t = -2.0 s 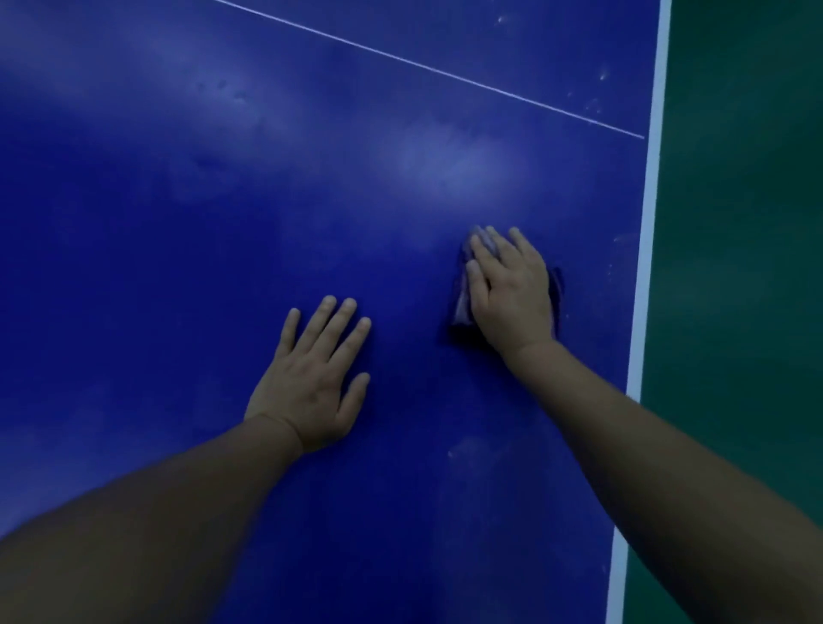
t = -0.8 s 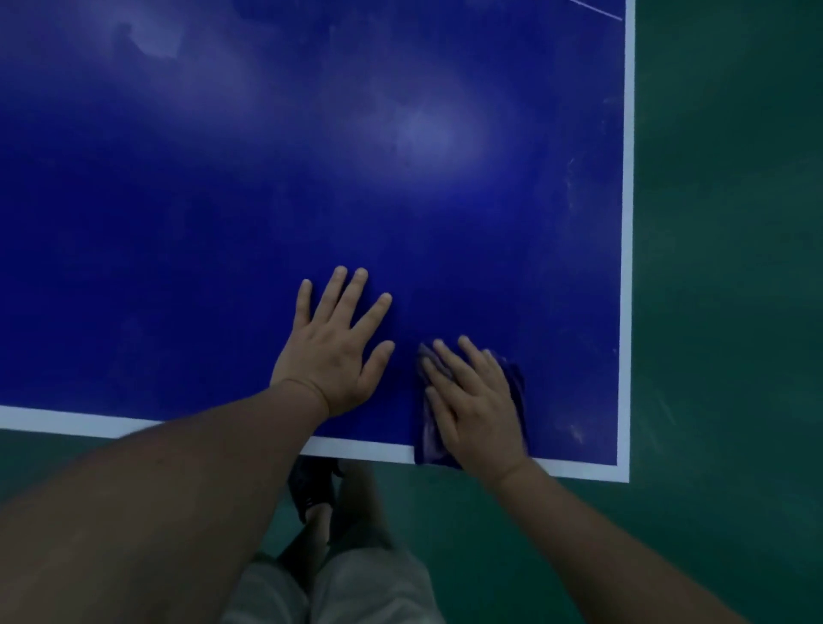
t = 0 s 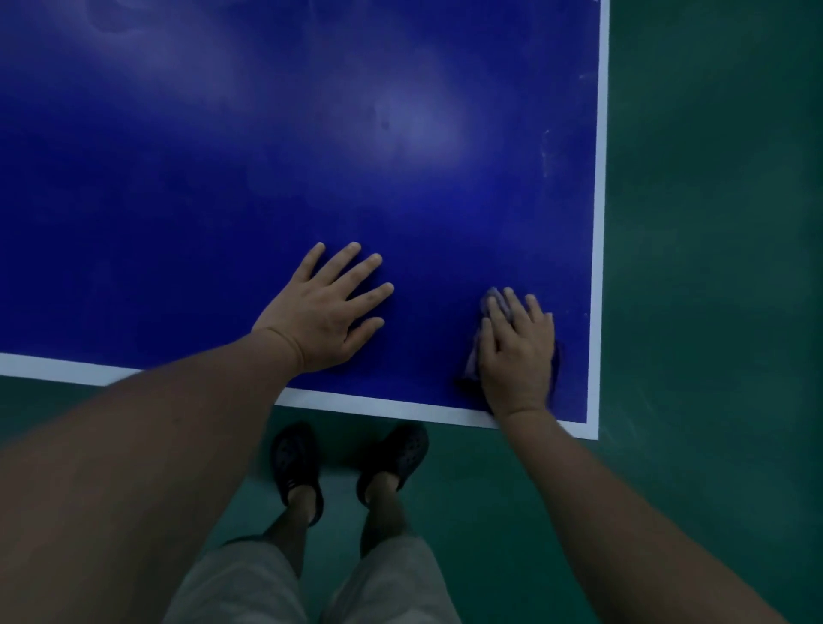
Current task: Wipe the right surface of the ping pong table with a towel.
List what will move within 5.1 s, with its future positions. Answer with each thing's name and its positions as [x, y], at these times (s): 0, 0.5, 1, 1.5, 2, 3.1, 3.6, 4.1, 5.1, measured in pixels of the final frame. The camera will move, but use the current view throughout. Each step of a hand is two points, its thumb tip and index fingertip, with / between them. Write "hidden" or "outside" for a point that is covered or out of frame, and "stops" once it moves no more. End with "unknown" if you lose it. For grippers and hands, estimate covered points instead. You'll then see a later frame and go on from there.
purple towel: [509, 350] [569, 344] [571, 363] [573, 312] [558, 278] [574, 224] [578, 218] [547, 159] [568, 193]
left hand: [378, 318]/[386, 282] [417, 299]/[388, 284] [418, 301]/[388, 277] [426, 307]/[403, 272] [426, 308]/[404, 272] [499, 219]/[474, 200] [498, 218]/[475, 202] [496, 215]/[468, 201] [495, 213]/[470, 197]
right hand: [490, 319]/[497, 295] [544, 318]/[549, 293] [541, 341]/[544, 319] [542, 288]/[544, 270] [534, 247]/[546, 230] [555, 199]/[558, 186] [545, 198]/[542, 187] [519, 147]/[511, 137] [534, 188]/[520, 176]

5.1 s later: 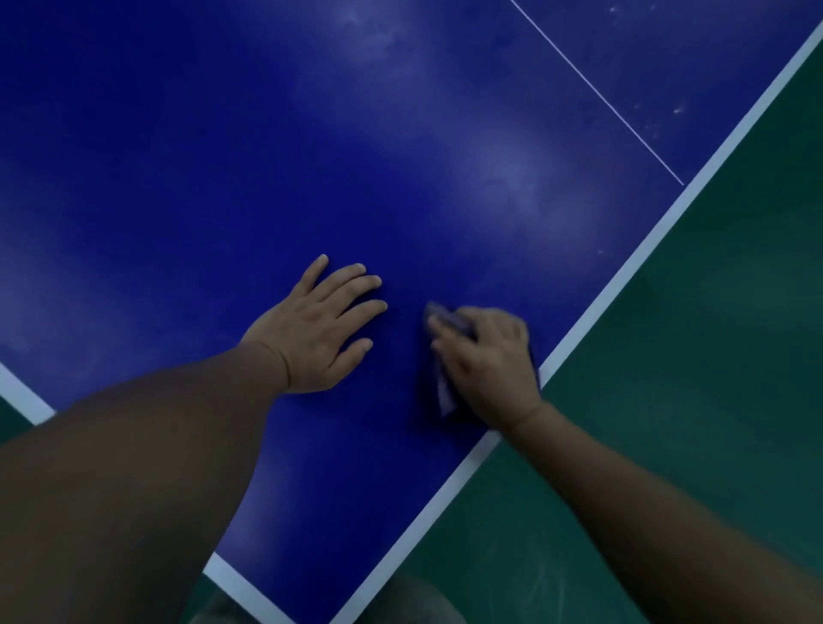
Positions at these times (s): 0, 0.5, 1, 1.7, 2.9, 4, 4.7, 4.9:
purple towel: [478, 365] [461, 439] [521, 352] [535, 204] [563, 287] [644, 183] [662, 64] [589, 100]
left hand: [368, 337]/[374, 302] [372, 346]/[377, 296] [449, 292]/[423, 257] [456, 266]/[419, 245] [466, 278]/[432, 246] [595, 198]/[546, 183] [582, 203]/[536, 190] [580, 205]/[534, 192]
right hand: [443, 336]/[441, 314] [425, 405]/[424, 384] [494, 318]/[493, 292] [510, 175]/[509, 162] [530, 271]/[524, 249] [615, 166]/[601, 149] [643, 34]/[635, 25] [567, 89]/[550, 73]

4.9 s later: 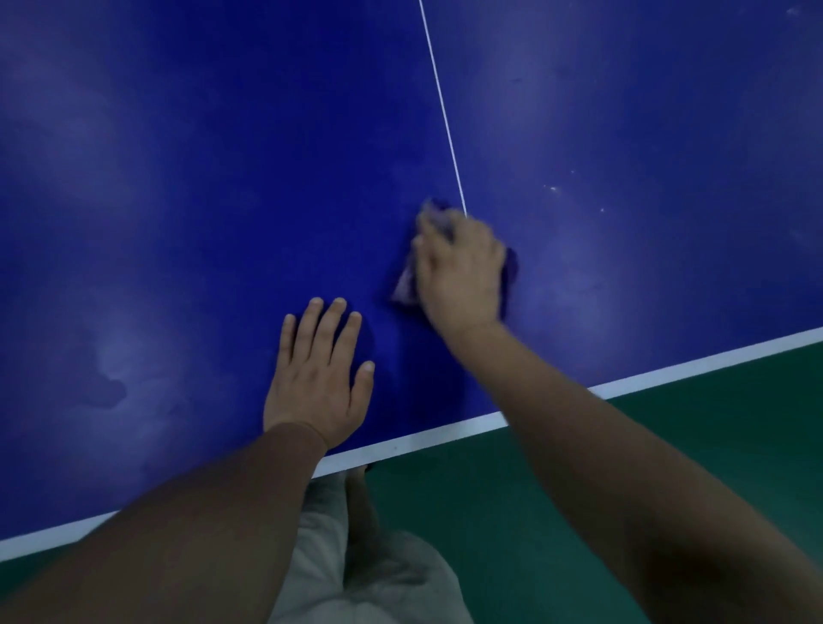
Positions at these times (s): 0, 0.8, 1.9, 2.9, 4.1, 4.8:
purple towel: [454, 264] [500, 277] [696, 302] [554, 362] [677, 310] outside
left hand: [364, 360]/[344, 317] [363, 360]/[347, 322] [483, 356]/[442, 322] [488, 354]/[445, 317] [584, 337]/[561, 297] [666, 292]/[625, 266]
right hand: [429, 240]/[431, 214] [469, 257]/[468, 233] [667, 282]/[667, 258] [508, 352]/[504, 319] [651, 298]/[641, 271] outside/[819, 202]

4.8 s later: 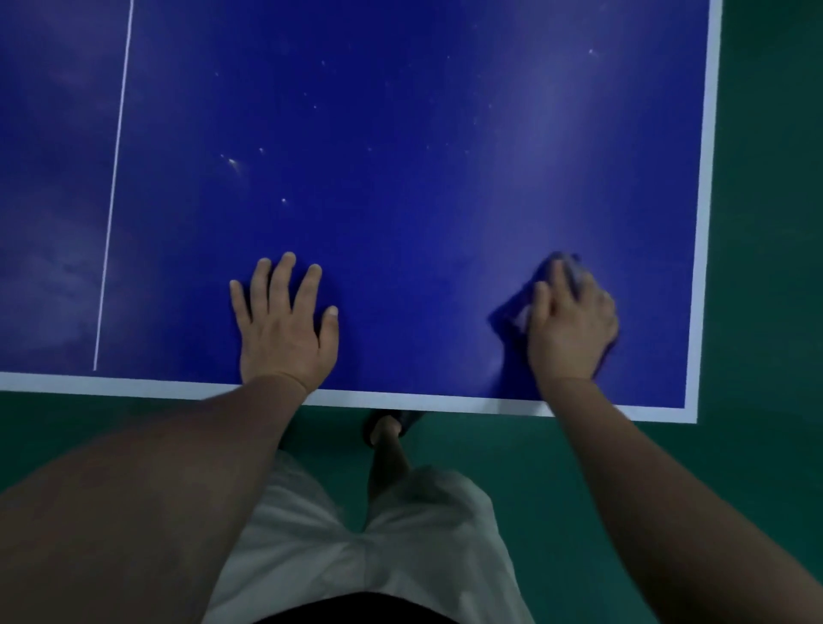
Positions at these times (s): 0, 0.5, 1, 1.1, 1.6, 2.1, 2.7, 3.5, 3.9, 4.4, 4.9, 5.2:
purple towel: [563, 315] [584, 315] [472, 338] [549, 326] [481, 353] [550, 348] [671, 342] [648, 240] [637, 258] [631, 241] [634, 196] [638, 211]
left hand: [327, 307]/[306, 269] [327, 307]/[304, 269] [328, 308]/[305, 270] [329, 308]/[306, 270] [333, 318]/[315, 275] [472, 333]/[465, 289] [536, 326]/[505, 294] [543, 326]/[506, 294] [537, 326]/[504, 294] [529, 325]/[502, 294] stops
right hand: [546, 288]/[559, 266] [568, 288]/[580, 268] [442, 319]/[447, 290] [525, 301]/[538, 277] [451, 330]/[458, 301] [526, 326]/[530, 298] [628, 334]/[612, 306] [613, 239]/[597, 211] [602, 275]/[578, 262] [633, 236]/[612, 205] [666, 183]/[700, 176] [603, 209]/[570, 194]

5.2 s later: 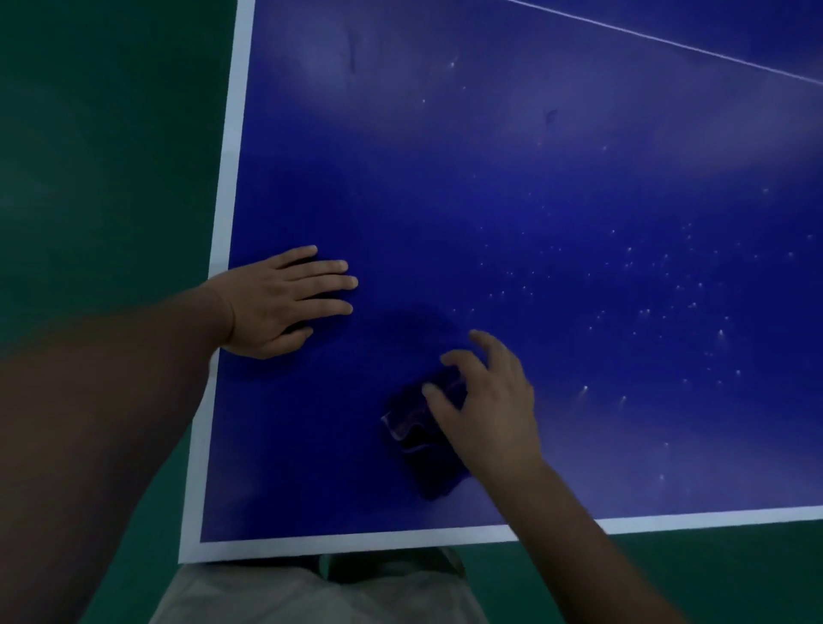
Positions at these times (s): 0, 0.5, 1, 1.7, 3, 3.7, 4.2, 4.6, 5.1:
purple towel: [437, 427] [454, 424] [457, 404] [434, 327] [454, 158] [505, 35] [526, 53] [529, 160] [542, 105]
left hand: [310, 327]/[347, 298] [312, 326]/[348, 299] [312, 325]/[350, 294] [319, 271]/[325, 228] [350, 108]/[321, 76] [356, 106]/[323, 75] [358, 107]/[325, 68] [372, 130]/[362, 104] [429, 182]/[402, 141]
right hand: [436, 386]/[450, 355] [404, 388]/[425, 379] [417, 376]/[434, 360] [389, 282]/[405, 283] [413, 117]/[424, 121] outside outside/[543, 5] [505, 111]/[514, 120] [528, 49]/[537, 63]

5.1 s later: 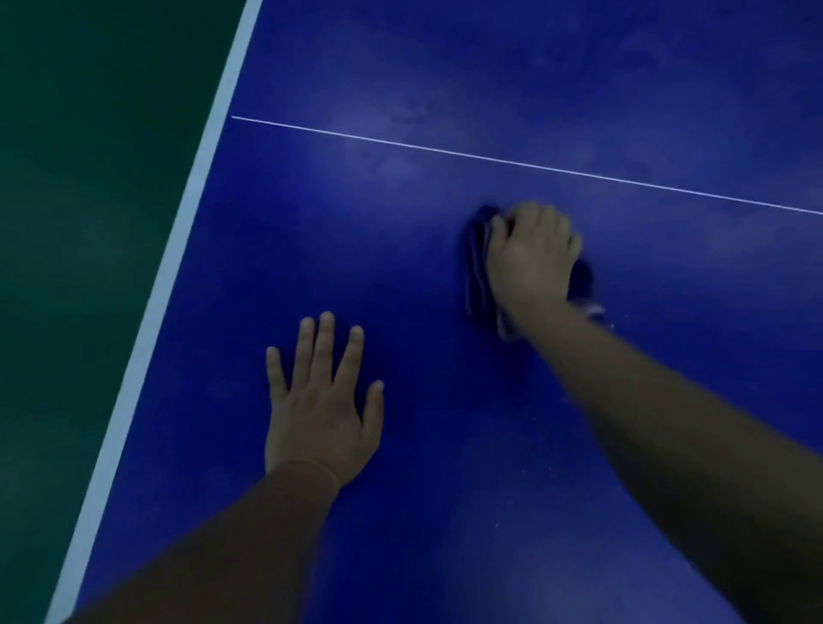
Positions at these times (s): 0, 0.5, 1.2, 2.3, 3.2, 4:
purple towel: [527, 274] [529, 262] [519, 414] [515, 468] outside outside
left hand: [373, 380]/[346, 326] [373, 382]/[349, 330] [374, 384]/[351, 334] [357, 564]/[343, 486] outside/[335, 552] outside
right hand: [506, 218]/[521, 226] [511, 206]/[523, 217] [479, 355]/[487, 358] [486, 405]/[496, 406] [433, 611]/[446, 601] outside

